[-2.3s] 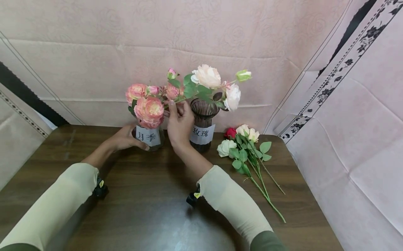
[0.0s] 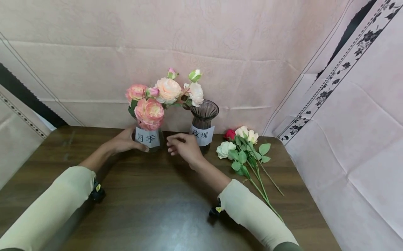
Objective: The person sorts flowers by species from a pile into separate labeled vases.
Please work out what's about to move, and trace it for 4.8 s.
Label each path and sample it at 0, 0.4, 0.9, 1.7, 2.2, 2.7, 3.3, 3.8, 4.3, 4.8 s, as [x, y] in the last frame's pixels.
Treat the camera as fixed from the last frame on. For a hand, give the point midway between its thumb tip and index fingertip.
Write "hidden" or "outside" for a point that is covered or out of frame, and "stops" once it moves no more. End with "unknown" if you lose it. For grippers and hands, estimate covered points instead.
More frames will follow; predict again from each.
greenish white rose: [239, 164] [239, 164] [239, 164] [239, 164] [239, 164] [239, 164] [239, 164] [235, 161] [232, 159] [233, 153]
left hand: [148, 137] [141, 133] [133, 135] [166, 156] [184, 144] [191, 136] [195, 136] [198, 135] [199, 133] [201, 133]
right hand: [166, 138] [175, 147] [193, 146] [230, 142] [245, 142] [251, 162] [255, 189] [248, 185] [240, 181] [236, 174]

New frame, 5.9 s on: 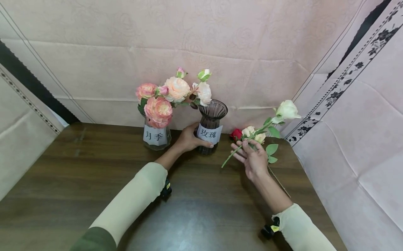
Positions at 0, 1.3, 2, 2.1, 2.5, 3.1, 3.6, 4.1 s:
greenish white rose: [268, 126] [303, 96] [282, 92] [276, 90] [260, 90] [240, 104] [228, 102] [228, 102]
right hand: [244, 140] [265, 99] [244, 98] [240, 99] [224, 103] [226, 118] [229, 127] [238, 134]

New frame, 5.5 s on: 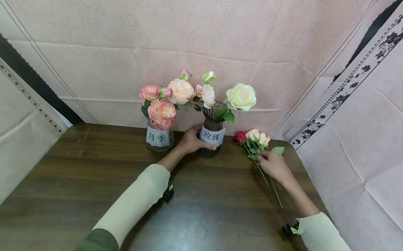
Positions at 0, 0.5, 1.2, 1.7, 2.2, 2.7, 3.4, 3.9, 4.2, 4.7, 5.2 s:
red rose: [249, 150] [246, 151] [246, 148] [256, 136] [270, 121] [276, 104] [279, 95] [276, 94] [270, 92] [256, 103] [256, 104]
right hand: [255, 156] [249, 167] [243, 166] [244, 153] [252, 133] [254, 117] [253, 102] [249, 103] [239, 106] [233, 111] [252, 109]

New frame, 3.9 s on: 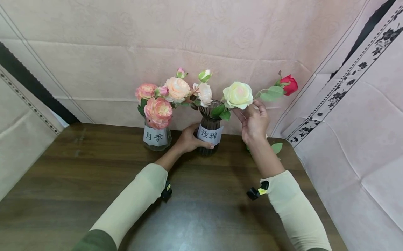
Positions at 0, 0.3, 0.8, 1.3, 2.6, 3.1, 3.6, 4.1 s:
red rose: [273, 92] [267, 90] [253, 101] [253, 102] [238, 105] stops
right hand: [246, 101] [236, 104] [230, 109] [249, 108] [245, 127] [262, 133] [272, 148] [276, 168]

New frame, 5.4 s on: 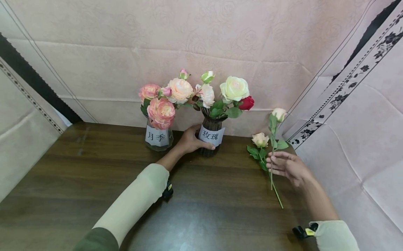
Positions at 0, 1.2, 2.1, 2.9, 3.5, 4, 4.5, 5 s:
peach rose: [274, 138] [282, 128] [287, 110] [269, 91] [262, 105] [259, 101] stops
right hand: [267, 157] [256, 136] [255, 110] [231, 110] [228, 117] [225, 129] [234, 139] [251, 144]

